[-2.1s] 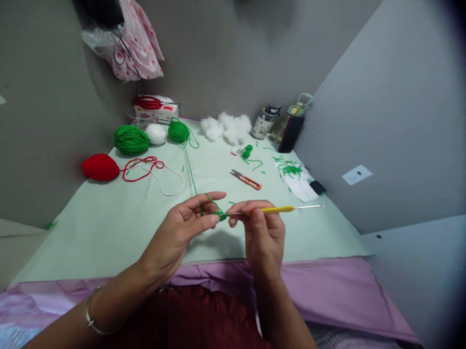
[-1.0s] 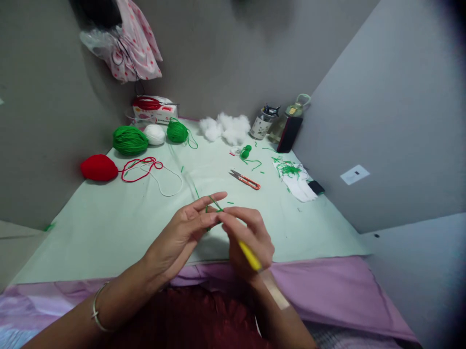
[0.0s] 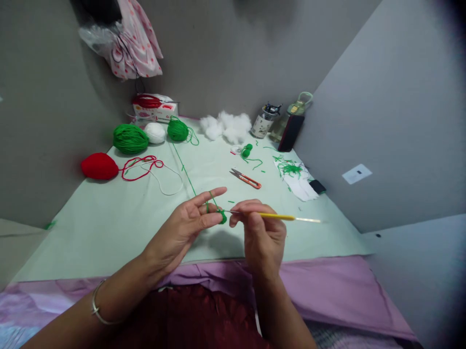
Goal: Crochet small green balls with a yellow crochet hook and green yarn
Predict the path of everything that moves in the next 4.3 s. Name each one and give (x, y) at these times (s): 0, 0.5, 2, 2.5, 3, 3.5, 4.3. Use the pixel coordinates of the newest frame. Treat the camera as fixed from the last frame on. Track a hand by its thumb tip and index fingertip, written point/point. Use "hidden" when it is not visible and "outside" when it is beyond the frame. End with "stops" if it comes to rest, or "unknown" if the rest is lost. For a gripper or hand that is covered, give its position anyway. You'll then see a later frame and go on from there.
yellow crochet hook: (275, 216) (265, 224) (282, 212) (262, 244) (237, 256) (269, 213) (259, 243)
right hand: (250, 211)/(241, 211) (234, 217)/(224, 210) (257, 209)/(243, 211) (236, 222)/(224, 215) (227, 223)/(215, 216) (245, 208)/(235, 208) (232, 222)/(223, 213)

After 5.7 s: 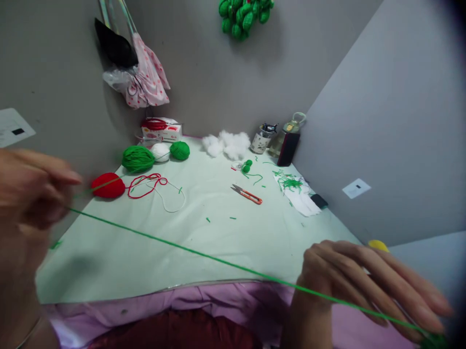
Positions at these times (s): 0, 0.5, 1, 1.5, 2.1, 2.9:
yellow crochet hook: (378, 246) (266, 241) (279, 231) (274, 235) (282, 242) (288, 214)
small green crochet piece: (434, 341) (231, 278) (242, 250) (228, 238) (224, 236) (242, 241)
right hand: (435, 302)/(351, 252) (249, 255)/(237, 260) (262, 234)/(251, 237) (250, 231)/(242, 233) (253, 237)/(240, 236) (274, 214)/(262, 225)

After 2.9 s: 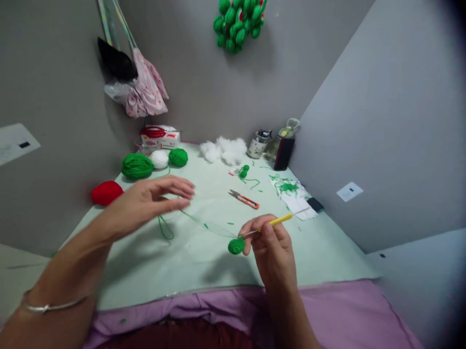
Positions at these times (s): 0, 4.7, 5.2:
yellow crochet hook: (279, 220) (301, 211) (298, 249)
small green crochet piece: (236, 246) (265, 232) (239, 252)
left hand: (191, 200)/(191, 197) (241, 199)/(256, 182) (236, 246)/(243, 232)
right hand: (266, 220)/(255, 230) (288, 207)/(274, 219) (271, 242)/(257, 245)

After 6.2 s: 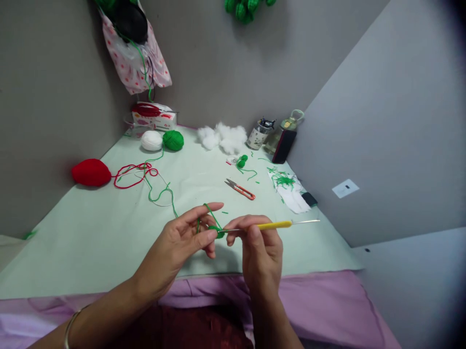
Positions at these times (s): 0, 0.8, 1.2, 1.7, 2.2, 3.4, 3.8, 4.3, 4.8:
yellow crochet hook: (274, 225) (233, 289) (262, 243) (262, 233) (276, 235) (269, 233) (266, 228) (266, 234) (278, 237)
left hand: (221, 229)/(223, 205) (224, 229)/(221, 201) (227, 227)/(223, 201) (227, 224)/(228, 206) (223, 227)/(223, 206) (223, 223)/(224, 206) (225, 227)/(227, 212) (226, 229)/(225, 209) (222, 226)/(218, 225)
right hand: (250, 224)/(241, 228) (225, 246)/(216, 236) (230, 232)/(222, 226) (238, 224)/(231, 223) (246, 231)/(235, 229) (242, 223)/(234, 223) (241, 224)/(233, 225) (241, 226)/(234, 226) (252, 229)/(243, 229)

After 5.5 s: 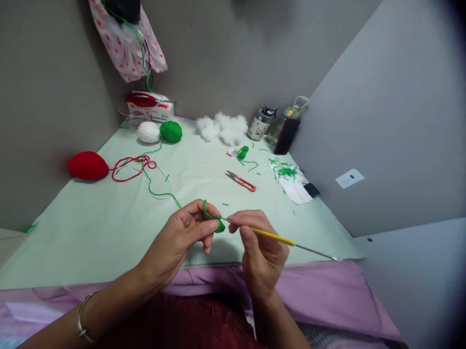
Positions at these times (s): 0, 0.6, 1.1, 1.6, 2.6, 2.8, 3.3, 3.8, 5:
yellow crochet hook: (274, 237) (271, 214) (281, 236) (245, 271) (268, 224) (269, 212) (234, 270) (243, 257) (281, 224)
small green crochet piece: (219, 226) (221, 221) (218, 219) (218, 220) (222, 221) (220, 219) (222, 220) (221, 215) (218, 216)
left hand: (225, 220)/(220, 216) (224, 221)/(223, 196) (222, 220)/(220, 193) (224, 221)/(220, 191) (226, 215)/(229, 197) (223, 215)/(225, 197) (226, 220)/(223, 194) (228, 217)/(228, 197) (224, 217)/(225, 195)
right hand: (241, 225)/(231, 223) (252, 211)/(240, 215) (248, 227)/(236, 222) (225, 236)/(215, 225) (240, 215)/(233, 214) (249, 210)/(239, 213) (227, 233)/(216, 224) (229, 225)/(221, 217) (248, 218)/(236, 217)

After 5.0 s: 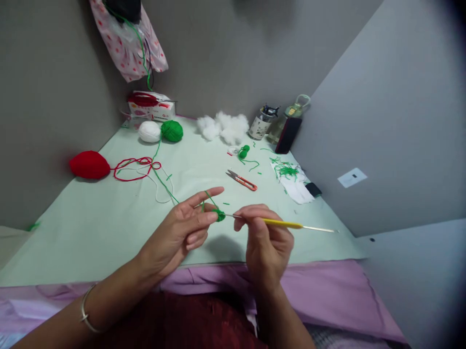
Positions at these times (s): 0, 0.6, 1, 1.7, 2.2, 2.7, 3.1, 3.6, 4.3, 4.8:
yellow crochet hook: (282, 223) (274, 220) (274, 214) (265, 229) (266, 216) (270, 236) (276, 218) (282, 229) (278, 228) (267, 224)
left hand: (225, 216)/(225, 194) (225, 213)/(227, 195) (221, 217)/(224, 195) (229, 217)/(225, 191) (230, 194)/(233, 177) (223, 217)/(221, 195) (225, 214)/(226, 193) (223, 211)/(226, 196) (224, 220)/(225, 198) (226, 217)/(227, 194)
right hand: (249, 217)/(237, 216) (247, 213)/(237, 213) (251, 212)/(240, 213) (235, 220)/(225, 215) (241, 208)/(233, 209) (238, 224)/(226, 218) (247, 213)/(235, 214) (246, 218)/(236, 214) (245, 223)/(232, 218) (242, 217)/(232, 218)

